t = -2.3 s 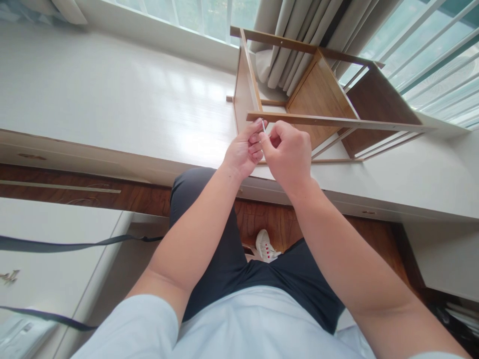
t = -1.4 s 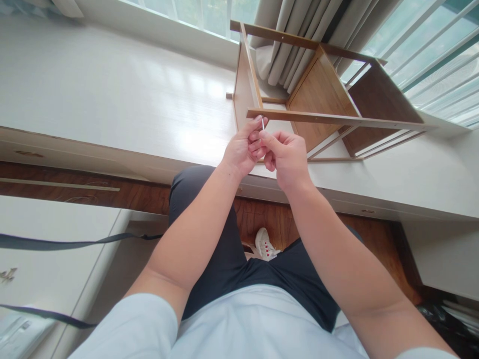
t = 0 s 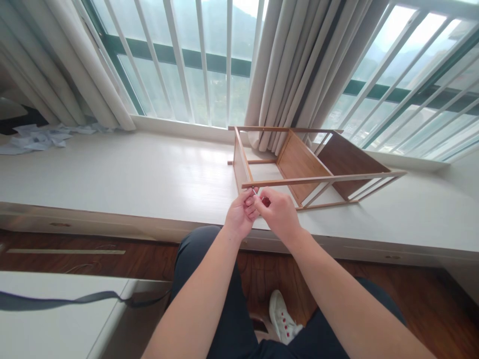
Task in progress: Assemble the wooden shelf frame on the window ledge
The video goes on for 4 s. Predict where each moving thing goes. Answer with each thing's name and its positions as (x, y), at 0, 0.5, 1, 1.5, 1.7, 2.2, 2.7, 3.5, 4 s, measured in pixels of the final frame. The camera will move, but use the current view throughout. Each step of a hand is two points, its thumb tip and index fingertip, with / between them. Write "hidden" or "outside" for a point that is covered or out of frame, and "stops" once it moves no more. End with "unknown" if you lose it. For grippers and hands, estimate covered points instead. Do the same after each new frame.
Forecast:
right hand: (256, 198)/(262, 206) (256, 198)/(261, 207) (256, 197)/(260, 206) (255, 206)/(259, 203) (260, 205)/(259, 201) stops

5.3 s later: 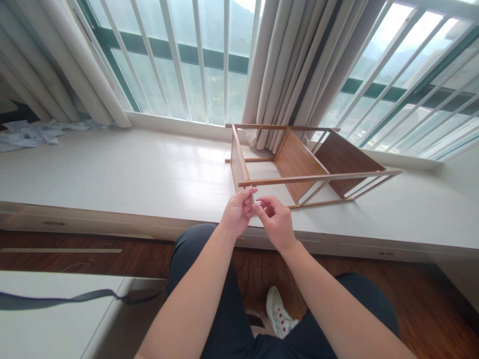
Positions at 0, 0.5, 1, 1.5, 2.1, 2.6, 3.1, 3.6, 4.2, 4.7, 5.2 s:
right hand: (254, 206)/(256, 204) (256, 204)/(256, 199) (256, 202)/(252, 195) (257, 200)/(258, 195) (252, 201)/(255, 206) (255, 203)/(262, 200) (258, 201)/(257, 197) (253, 200)/(255, 203) (252, 200)/(250, 209) stops

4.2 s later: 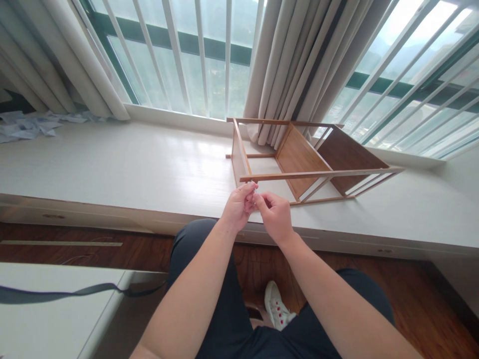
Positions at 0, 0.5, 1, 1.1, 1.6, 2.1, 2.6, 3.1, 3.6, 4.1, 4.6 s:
right hand: (254, 195)/(252, 204) (254, 198)/(250, 207) (257, 198)/(254, 207) (258, 198)/(255, 207) (256, 201)/(262, 196) (259, 198)/(257, 196) (252, 198)/(250, 202) (257, 199)/(262, 193) (258, 198)/(260, 193) (258, 198)/(258, 196) (257, 198)/(259, 198)

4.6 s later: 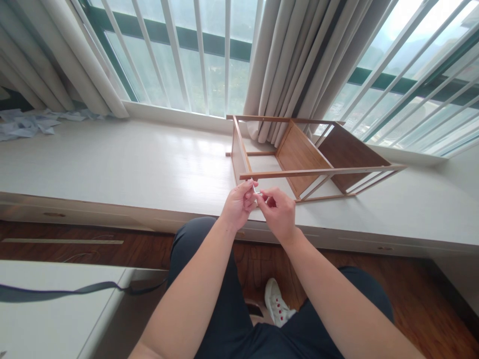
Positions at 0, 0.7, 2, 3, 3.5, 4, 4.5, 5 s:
right hand: (257, 196)/(259, 196) (260, 199)/(258, 194) (260, 197)/(260, 194) (255, 187)/(263, 204) (255, 188)/(254, 204) stops

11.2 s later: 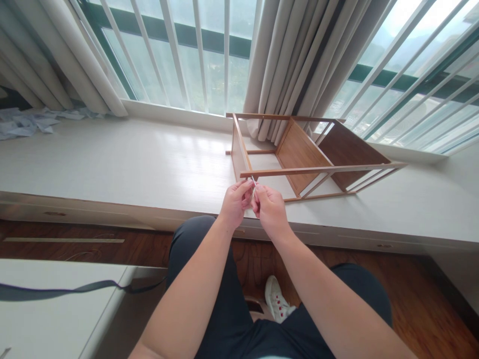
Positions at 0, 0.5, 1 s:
small silver hex key: (254, 182) (255, 184) (264, 187)
left hand: (255, 181)/(252, 190) (253, 181)/(253, 188) (253, 184)/(243, 182)
right hand: (255, 183)/(257, 204) (257, 186)/(259, 205) (266, 191)/(267, 211)

